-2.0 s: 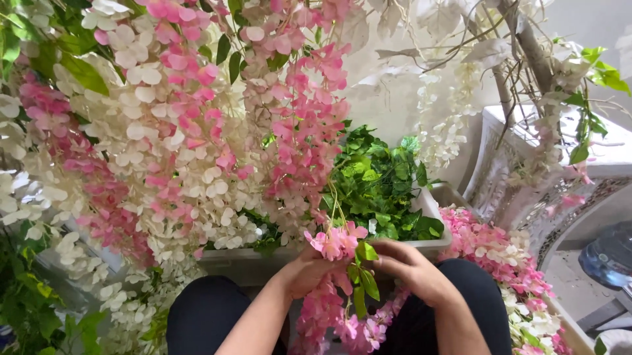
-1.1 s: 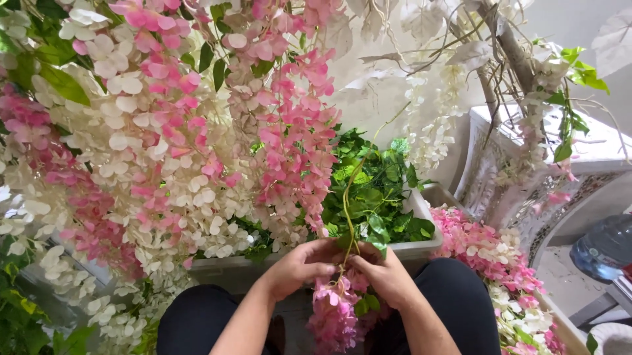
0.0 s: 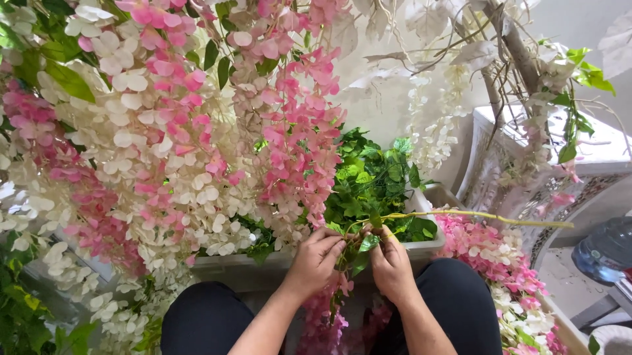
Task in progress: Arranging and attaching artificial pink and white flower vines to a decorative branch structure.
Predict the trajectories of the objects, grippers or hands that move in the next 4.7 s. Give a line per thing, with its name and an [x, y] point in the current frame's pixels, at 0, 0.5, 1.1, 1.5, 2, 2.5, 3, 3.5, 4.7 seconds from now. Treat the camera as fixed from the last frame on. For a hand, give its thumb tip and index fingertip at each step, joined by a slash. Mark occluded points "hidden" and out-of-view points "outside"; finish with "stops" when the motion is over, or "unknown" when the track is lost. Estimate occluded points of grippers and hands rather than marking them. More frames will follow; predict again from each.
pink artificial wisteria vine with green stem: [334, 281] [328, 285] [359, 280] [344, 284] [329, 272] [331, 274] [333, 283] [345, 289] [359, 285]
left hand: [343, 243]/[348, 241] [323, 233]/[329, 232] [339, 243]/[353, 240] [331, 239]/[340, 229] [296, 220]/[308, 216] [305, 224]/[315, 216] [327, 234]/[339, 231] [338, 246]/[351, 246] [364, 270]/[360, 285]
right hand: [371, 237]/[361, 234] [378, 238]/[368, 238] [354, 242]/[352, 230] [348, 246]/[346, 229] [368, 283]/[359, 283] [374, 254]/[381, 208] [361, 238]/[353, 221] [359, 237]/[351, 236] [379, 229]/[370, 241]

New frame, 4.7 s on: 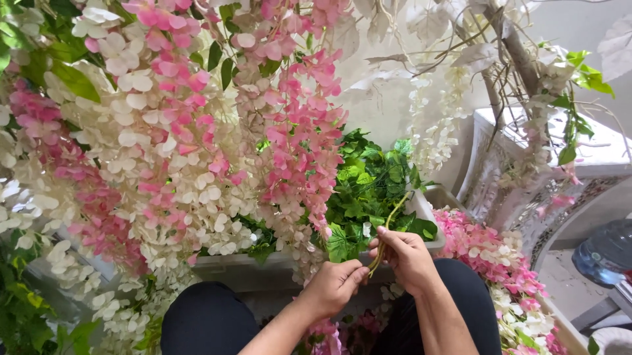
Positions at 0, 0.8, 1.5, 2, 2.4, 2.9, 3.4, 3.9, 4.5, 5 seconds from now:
pink artificial wisteria vine with green stem: [360, 286] [322, 295] [322, 301] [323, 305] [335, 304] [343, 282] [348, 278] [357, 277] [355, 277] [351, 284]
left hand: [365, 271]/[361, 286] [332, 233]/[337, 248] [331, 234]/[338, 246] [341, 239]/[345, 254] [349, 243]/[351, 265] [340, 227]/[355, 233] [344, 232]/[343, 238] [348, 227]/[347, 239] [345, 230]/[343, 238] [329, 226]/[330, 218]
right hand: [380, 230]/[371, 242] [331, 325]/[317, 288] [316, 346]/[309, 344] [349, 256]/[344, 228] [352, 232]/[340, 232] [348, 225]/[338, 224] [353, 226]/[348, 233] [351, 230]/[342, 222] [357, 229]/[347, 229] [360, 228]/[351, 222]

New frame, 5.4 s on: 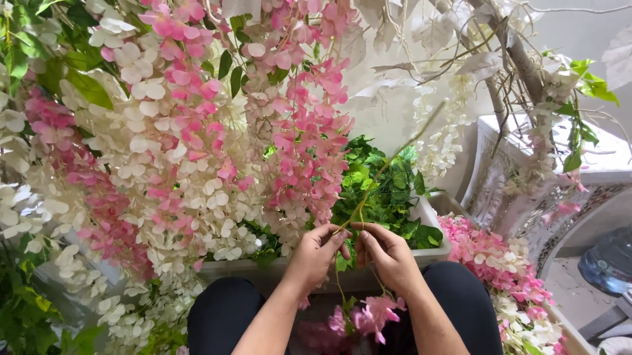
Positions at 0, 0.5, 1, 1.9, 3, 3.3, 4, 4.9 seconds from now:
left hand: [347, 231]/[351, 239] [350, 240]/[357, 246] [360, 242]/[372, 248] [365, 245]/[369, 258] [374, 258]/[385, 272] [369, 249]/[376, 258] [380, 262]/[379, 283] [378, 259]/[390, 273]
right hand: [362, 234]/[349, 229] [359, 237]/[364, 261] [365, 234]/[363, 225] [367, 213]/[360, 230] [378, 213]/[370, 223] [372, 218]/[364, 231] [374, 222]/[372, 245] [375, 213]/[376, 242]

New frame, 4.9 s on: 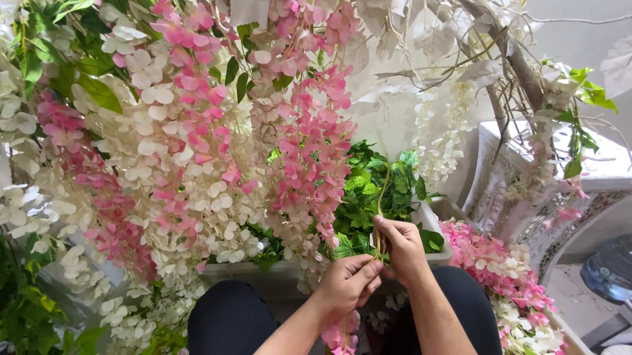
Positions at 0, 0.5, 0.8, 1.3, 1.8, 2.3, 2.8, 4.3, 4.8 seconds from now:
pink artificial wisteria vine with green stem: [355, 301] [357, 317] [355, 317] [354, 315] [361, 307] [356, 307] [352, 305] [348, 303] [344, 300]
left hand: [380, 263]/[392, 277] [380, 263]/[388, 279] [372, 250]/[380, 266] [367, 236]/[368, 255] [371, 221]/[384, 234] [362, 220]/[364, 243] [358, 216]/[371, 228] [344, 209]/[362, 216] [338, 203]/[356, 208]
right hand: [377, 217]/[378, 246] [379, 224]/[391, 223] [382, 231]/[358, 230] [371, 238]/[360, 265] [372, 239]/[368, 259] [369, 243]/[364, 218] [364, 241]/[354, 235] [351, 249]/[361, 258] [344, 251]/[368, 262]

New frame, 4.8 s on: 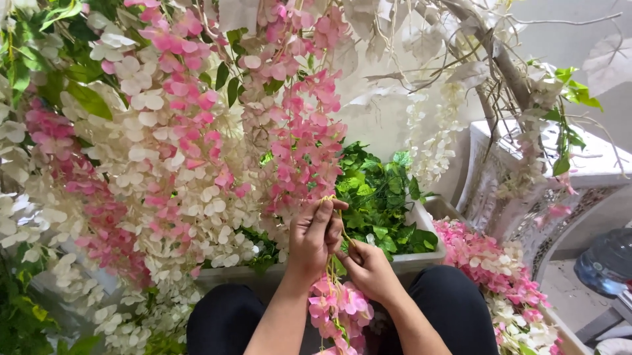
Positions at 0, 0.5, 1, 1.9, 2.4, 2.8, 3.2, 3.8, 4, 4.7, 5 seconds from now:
pink artificial wisteria vine with green stem: [338, 301] [344, 304] [348, 303] [340, 299] [327, 316] [345, 316] [346, 306] [345, 315] [343, 313] [338, 315] [337, 312]
left hand: [329, 205]/[347, 209] [347, 210]/[365, 215] [347, 204]/[368, 207] [328, 195]/[351, 196] [336, 228]/[356, 240] [371, 250]/[385, 258] [368, 250]/[379, 249] [362, 243]/[375, 250] [352, 241]/[364, 244] [341, 232]/[353, 237] [339, 231]/[350, 235]
right hand: [337, 252]/[362, 262] [348, 262]/[357, 263] [349, 263]/[353, 256] [353, 263]/[350, 245] [367, 243]/[370, 227] [364, 245]/[351, 219] [383, 228]/[378, 215] [378, 233]/[375, 231] [364, 240]/[360, 246] [344, 252]/[336, 243] [345, 249]/[334, 243]

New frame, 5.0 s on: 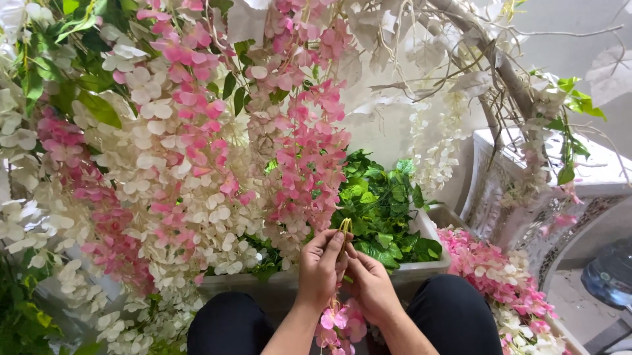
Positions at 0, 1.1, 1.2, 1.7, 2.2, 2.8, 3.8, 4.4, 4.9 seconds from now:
pink artificial wisteria vine with green stem: [340, 318] [344, 318] [345, 317] [351, 319] [352, 325] [353, 323] [360, 324] stops
left hand: [342, 236]/[353, 241] [345, 239]/[354, 244] [341, 236]/[352, 243] [354, 243]/[365, 250] [368, 252]/[376, 267] [369, 249]/[370, 273] [373, 254]/[377, 274] stops
right hand: [348, 255]/[337, 249] [351, 262]/[348, 239] [349, 264]/[343, 243] [364, 265]/[353, 237] [367, 248]/[355, 238] [373, 242]/[358, 246] [374, 239]/[360, 248] [375, 239]/[363, 245] [375, 239]/[361, 238]

